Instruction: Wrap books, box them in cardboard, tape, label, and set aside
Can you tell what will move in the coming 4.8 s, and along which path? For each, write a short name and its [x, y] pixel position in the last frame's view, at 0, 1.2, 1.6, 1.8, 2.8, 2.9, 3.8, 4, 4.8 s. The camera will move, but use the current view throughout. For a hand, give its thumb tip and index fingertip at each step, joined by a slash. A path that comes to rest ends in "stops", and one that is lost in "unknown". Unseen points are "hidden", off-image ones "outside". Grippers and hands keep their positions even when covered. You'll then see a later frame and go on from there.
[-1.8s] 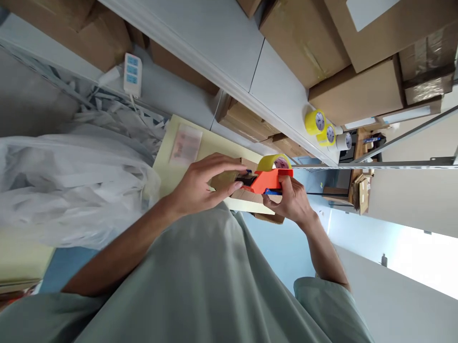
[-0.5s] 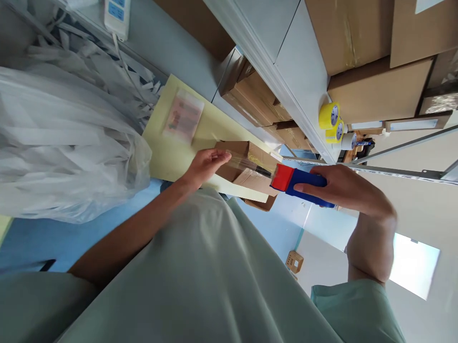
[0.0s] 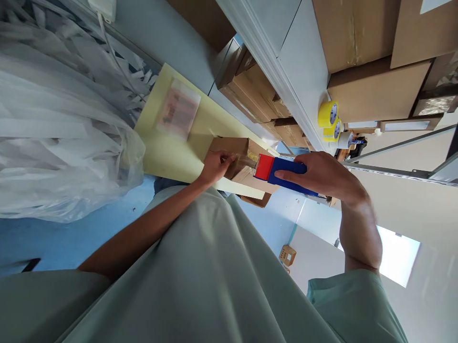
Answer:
orange and blue tape dispenser: [280, 172] [288, 176] [277, 179] [270, 179] [286, 194] [282, 193] [257, 185] [257, 182] [314, 92]
small cardboard box with white labels: [242, 162] [249, 168] [261, 173] [264, 177] [246, 174] [244, 173] [236, 171] [237, 171] [253, 176]
left hand: [238, 154]/[232, 161] [241, 169]/[248, 156] [240, 171]/[247, 158] [241, 173]/[246, 159] [228, 156]/[224, 155] [226, 157]/[222, 155] [219, 157]/[213, 156] [219, 158]/[214, 157] [315, 116]/[327, 104]
right hand: [273, 171]/[299, 181] [281, 175]/[300, 185] [275, 178]/[288, 188] [270, 179]/[278, 185] [288, 194]/[294, 200] [284, 194]/[289, 198] [259, 186]/[260, 187] [256, 183]/[259, 185] [315, 109]/[318, 102]

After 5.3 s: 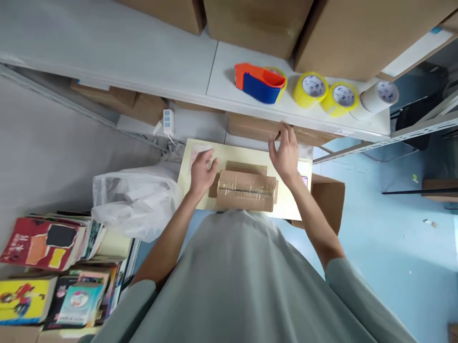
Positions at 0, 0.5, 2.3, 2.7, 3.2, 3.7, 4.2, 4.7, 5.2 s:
small cardboard box with white labels: [245, 190] [247, 187] [252, 170] [254, 170] [256, 170] [250, 175] [251, 173] [244, 168] [244, 168]
left hand: [217, 159]/[217, 151] [236, 189]/[222, 187] [216, 170]/[216, 156] [217, 183]/[215, 170] [231, 175]/[233, 164] [231, 194]/[222, 172] [220, 182]/[213, 170] [204, 154]/[193, 157] [198, 161]/[193, 161]
right hand: [272, 136]/[275, 123] [261, 191]/[274, 184] [287, 172]/[282, 169] [288, 183]/[278, 186] [275, 166]/[270, 161] [269, 163]/[266, 154] [267, 166]/[264, 156] [263, 190]/[264, 181] [259, 183]/[257, 177]

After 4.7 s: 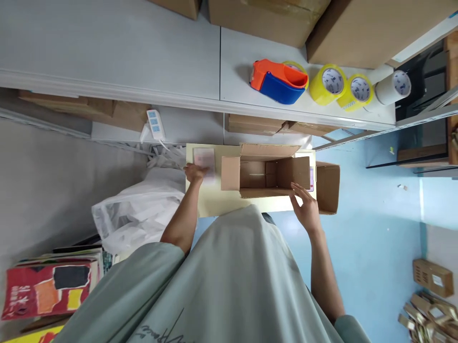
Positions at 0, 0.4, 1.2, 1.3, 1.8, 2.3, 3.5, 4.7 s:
small cardboard box with white labels: [266, 172] [268, 174] [289, 177] [289, 177] [289, 177] [279, 176] [269, 170] [263, 184]
book wrapped in white foam: [204, 161] [204, 158] [302, 168] [305, 167] [303, 181] [301, 185] [301, 185] hidden
left hand: [211, 158]/[198, 163] [207, 168]/[201, 169] [280, 171]/[256, 155] [282, 166]/[265, 143] [271, 169]/[277, 165] [237, 168]/[231, 155] [256, 170]/[238, 142] [243, 185]/[239, 185]
right hand: [290, 193]/[287, 183] [286, 188]/[280, 181] [294, 171]/[285, 166] [297, 165]/[288, 161] [288, 166]/[278, 162] [309, 164]/[305, 157] [287, 173]/[291, 163] [290, 185]/[287, 179]

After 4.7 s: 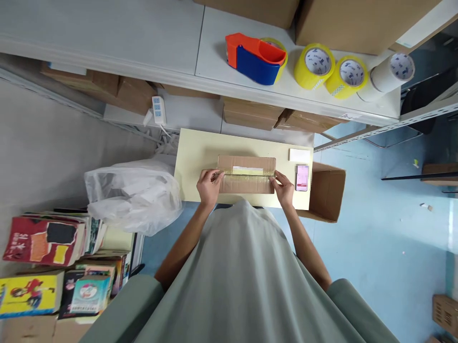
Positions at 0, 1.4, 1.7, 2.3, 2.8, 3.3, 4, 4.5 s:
orange and blue tape dispenser: [256, 59] [256, 59] [256, 59] [250, 72] [213, 163] [200, 180] [205, 180] [196, 177]
left hand: [222, 171]/[219, 171] [223, 174]/[220, 170] [204, 155]/[205, 143] [166, 136]/[175, 123] [165, 170]/[169, 159] [173, 175]/[184, 178] [199, 169]/[210, 173] [219, 168]/[224, 174]
right hand: [271, 177]/[272, 172] [274, 177]/[274, 177] [277, 141]/[284, 128] [242, 86]/[265, 71] [211, 178]/[220, 157] [205, 193]/[221, 177] [194, 184]/[229, 188] [189, 179]/[215, 182]

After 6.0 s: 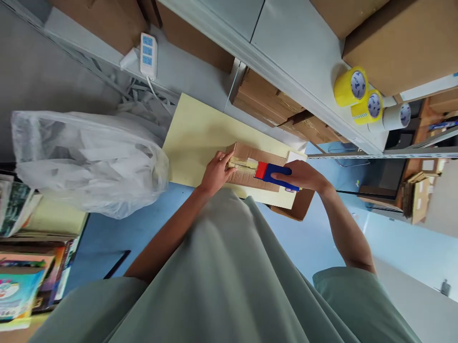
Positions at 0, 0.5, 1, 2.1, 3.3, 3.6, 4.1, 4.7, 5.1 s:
orange and blue tape dispenser: [276, 174] [275, 175] [283, 181] [293, 184] [271, 196] [263, 206] [265, 192] [265, 189] [263, 188]
small cardboard box with white labels: [255, 168] [259, 171] [258, 173] [256, 172] [242, 159] [242, 159] [238, 155] stops
left hand: [233, 168]/[235, 153] [239, 170]/[238, 159] [247, 162]/[231, 156] [246, 162]/[239, 161] [211, 173]/[210, 172] [203, 171]/[205, 161] [277, 167]/[267, 156] [274, 169]/[274, 156] [275, 169]/[274, 156]
right hand: [269, 174]/[288, 182] [271, 175]/[278, 176] [282, 182]/[285, 184] [290, 186]/[292, 188] [266, 203]/[269, 200] [258, 210]/[263, 208] [260, 199]/[265, 194] [259, 194]/[263, 189] [258, 194]/[261, 188]

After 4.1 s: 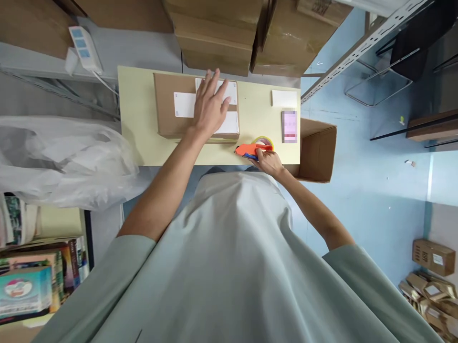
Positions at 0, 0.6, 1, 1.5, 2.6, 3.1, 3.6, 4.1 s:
orange and blue tape dispenser: [255, 150] [254, 146] [252, 146] [243, 149] [255, 99] [243, 139] [229, 140] [257, 125]
small cardboard box with white labels: [196, 108] [196, 107] [196, 107] [192, 111] [193, 114] [199, 121] [200, 106] [197, 102]
left hand: [236, 94]/[228, 92] [242, 105]/[240, 92] [242, 105]/[240, 91] [247, 102]/[235, 90] [236, 116]/[231, 104] [235, 149]/[238, 145] [242, 107]/[242, 99] [240, 110]/[240, 103]
right hand: [250, 158]/[257, 152] [248, 154]/[253, 149] [246, 153]/[251, 148] [244, 157]/[243, 152] [255, 105]/[256, 101] [251, 141]/[242, 140] [222, 146]/[217, 150] [261, 131]/[256, 130]

